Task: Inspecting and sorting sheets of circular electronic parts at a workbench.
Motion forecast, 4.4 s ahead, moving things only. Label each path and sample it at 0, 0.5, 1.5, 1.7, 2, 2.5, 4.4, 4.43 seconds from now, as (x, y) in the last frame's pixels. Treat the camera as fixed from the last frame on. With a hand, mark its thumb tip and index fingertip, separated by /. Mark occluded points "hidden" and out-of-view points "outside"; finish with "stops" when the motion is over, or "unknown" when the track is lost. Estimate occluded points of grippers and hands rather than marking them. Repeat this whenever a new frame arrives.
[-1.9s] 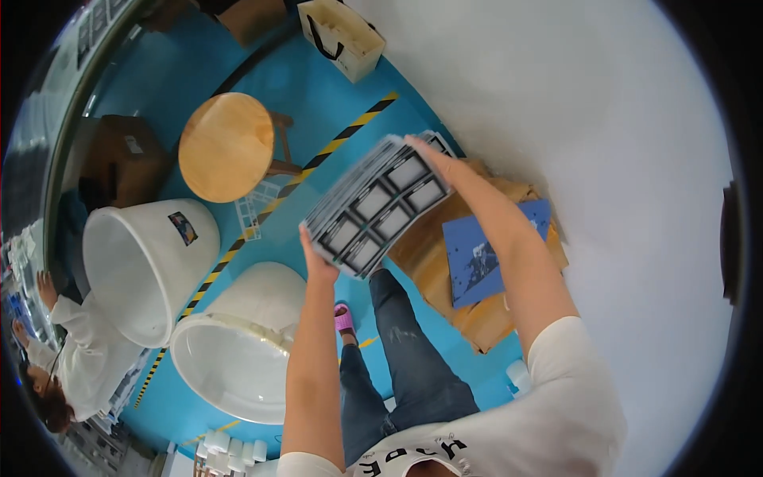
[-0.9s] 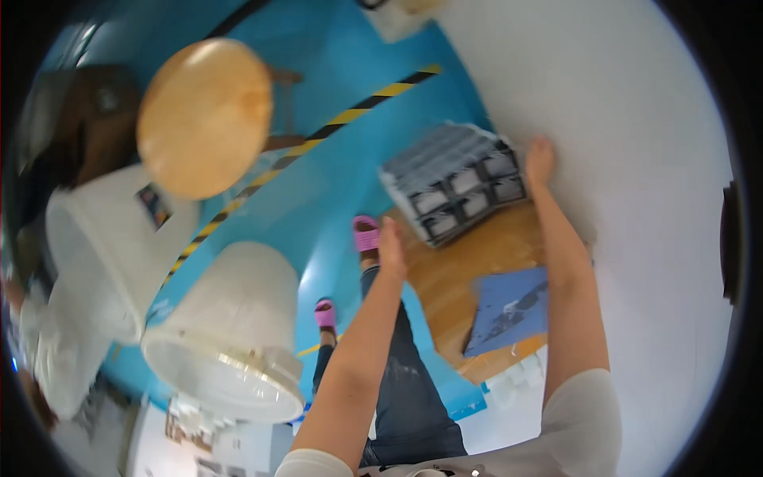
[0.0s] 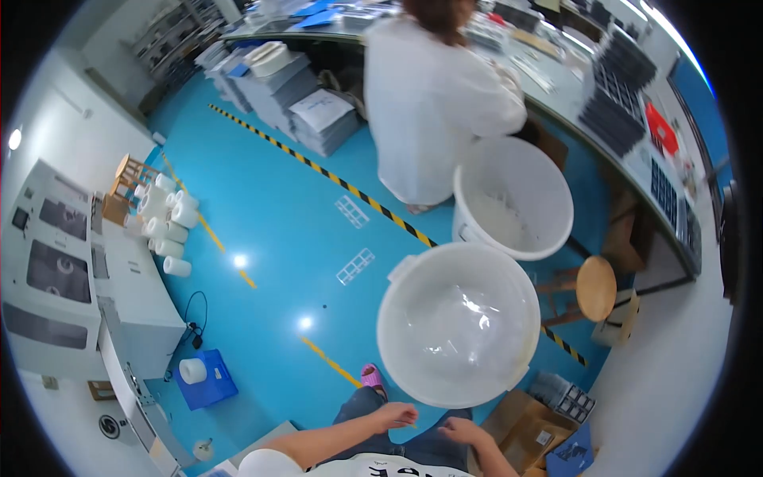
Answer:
left hand: (413, 408)/(415, 415) (271, 287)/(280, 293) (291, 51)/(293, 55) (306, 31)/(307, 35) (318, 24)/(318, 27) outside outside outside
right hand: (438, 431)/(444, 429) (323, 339)/(339, 338) (273, 73)/(279, 78) (279, 41)/(282, 48) (298, 17)/(299, 23) outside outside/(468, 6) outside/(469, 5)

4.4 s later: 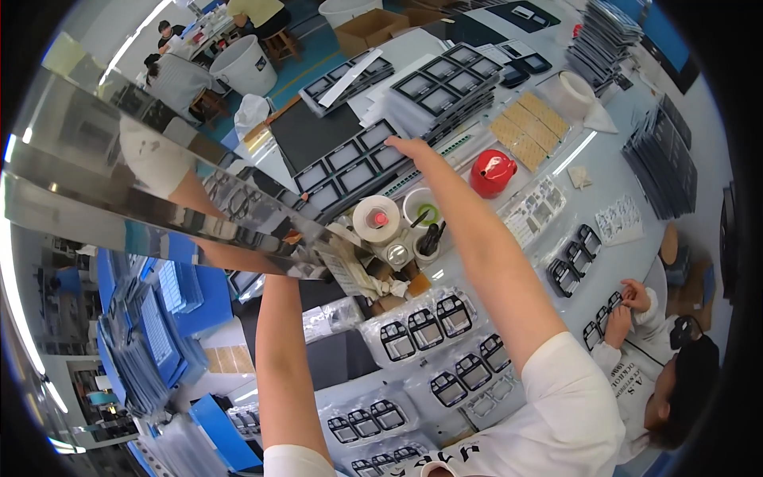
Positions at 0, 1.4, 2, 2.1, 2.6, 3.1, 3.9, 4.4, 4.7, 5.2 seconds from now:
stack of black-framed window sheets: (348, 168) (375, 131) outside outside outside outside (655, 433) (683, 382) (691, 355) (696, 311)
left hand: (267, 226)/(278, 219) outside outside outside outside outside (670, 421)/(665, 422) (693, 376)/(689, 378) (700, 348)/(697, 351) (707, 307)/(702, 310)
right hand: (373, 146)/(386, 149) (369, 33)/outside unknown

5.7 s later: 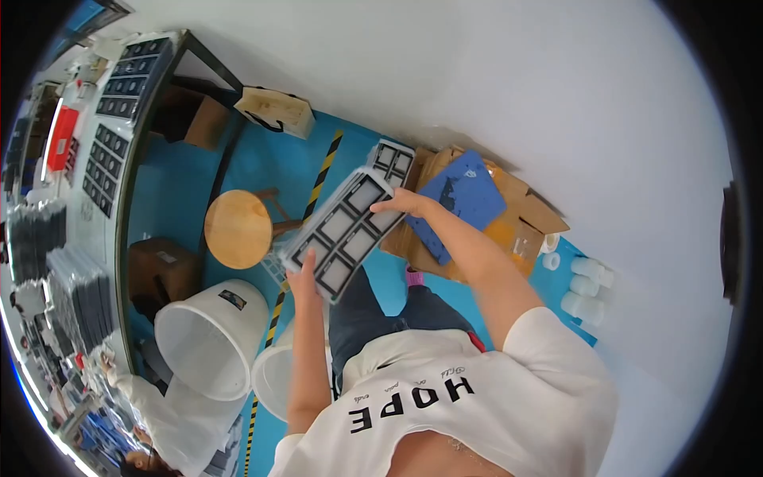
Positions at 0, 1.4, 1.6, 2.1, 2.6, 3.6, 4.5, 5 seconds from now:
stack of black-framed window sheets: (343, 234) (387, 173) (390, 176) (390, 176) (390, 176) (390, 176) hidden hidden
round wooden stool: (238, 229) (238, 229) (238, 229) (238, 229) (238, 229) (238, 229) (236, 216) (213, 205)
left hand: (311, 253)/(297, 249) (356, 194)/(354, 201) (358, 214)/(359, 219) (339, 244)/(341, 245) (335, 301)/(334, 306) (228, 361)/(236, 366) (169, 184)/(180, 195) (146, 143)/(156, 155)
right hand: (370, 212)/(370, 203) (374, 144)/(380, 128) (366, 158)/(368, 135) (366, 275)/(364, 265) (374, 304)/(374, 299) (204, 264)/(215, 260) (77, 72)/(76, 59) (76, 73)/(74, 61)

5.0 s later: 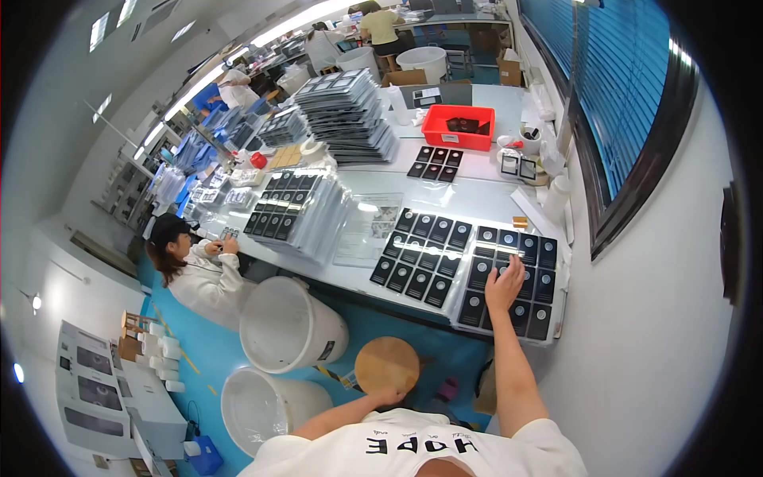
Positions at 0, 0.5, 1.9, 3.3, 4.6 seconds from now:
left hand: (406, 397)/(399, 399) (411, 388)/(403, 391) (393, 324)/(395, 325) (396, 339)/(394, 339) (364, 286)/(367, 289)
right hand: (496, 271)/(511, 259) (495, 272)/(510, 259) (462, 272)/(476, 263) (452, 276)/(466, 266) (437, 234)/(440, 230)

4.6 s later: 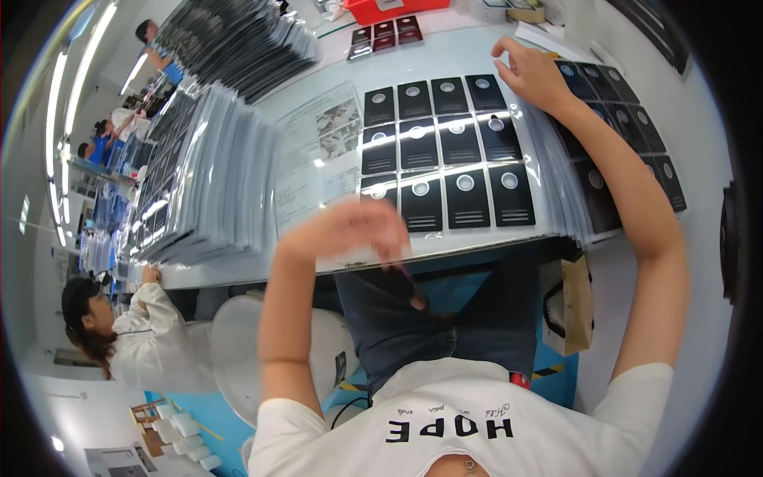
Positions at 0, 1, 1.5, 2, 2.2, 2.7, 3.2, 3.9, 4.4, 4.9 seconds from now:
left hand: (394, 239)/(404, 245) (341, 104)/(338, 99) (342, 106)/(341, 98) (349, 99)/(345, 99) (352, 96)/(348, 98) (345, 99)/(339, 105) (351, 90)/(344, 95) (344, 84)/(346, 93) (350, 84)/(352, 91) (351, 84)/(352, 94)
right hand: (498, 62)/(500, 53) (496, 77)/(490, 70) (491, 77)/(485, 67) (489, 83)/(482, 70) (488, 83)/(481, 69) (482, 75)/(477, 63) (498, 77)/(491, 63) (488, 65)/(473, 34) (502, 74)/(481, 31) (501, 76)/(480, 34)

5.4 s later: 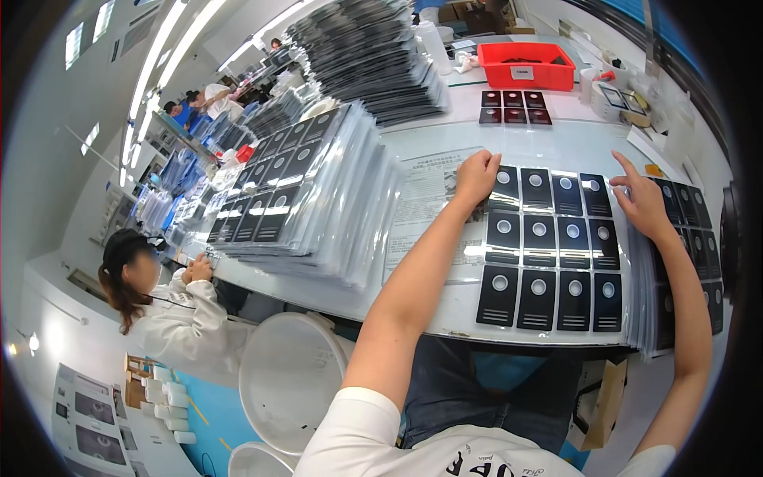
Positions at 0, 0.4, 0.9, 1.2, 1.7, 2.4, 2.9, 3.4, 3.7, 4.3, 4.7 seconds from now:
left hand: (499, 156)/(492, 168) (497, 156)/(491, 168) (496, 159)/(488, 170) (498, 159)/(490, 171) (484, 153)/(479, 162) (487, 147)/(481, 164) (481, 141)/(474, 159) (477, 141)/(471, 161) (485, 150)/(479, 167) stops
right hand: (622, 193)/(617, 151) (621, 192)/(615, 151) (616, 191)/(612, 152) (618, 193)/(614, 154) (627, 202)/(624, 159) (627, 197)/(621, 154) (621, 182)/(616, 147) (617, 190)/(614, 145) (618, 194)/(609, 150) (612, 204)/(604, 159) (611, 211)/(610, 160)

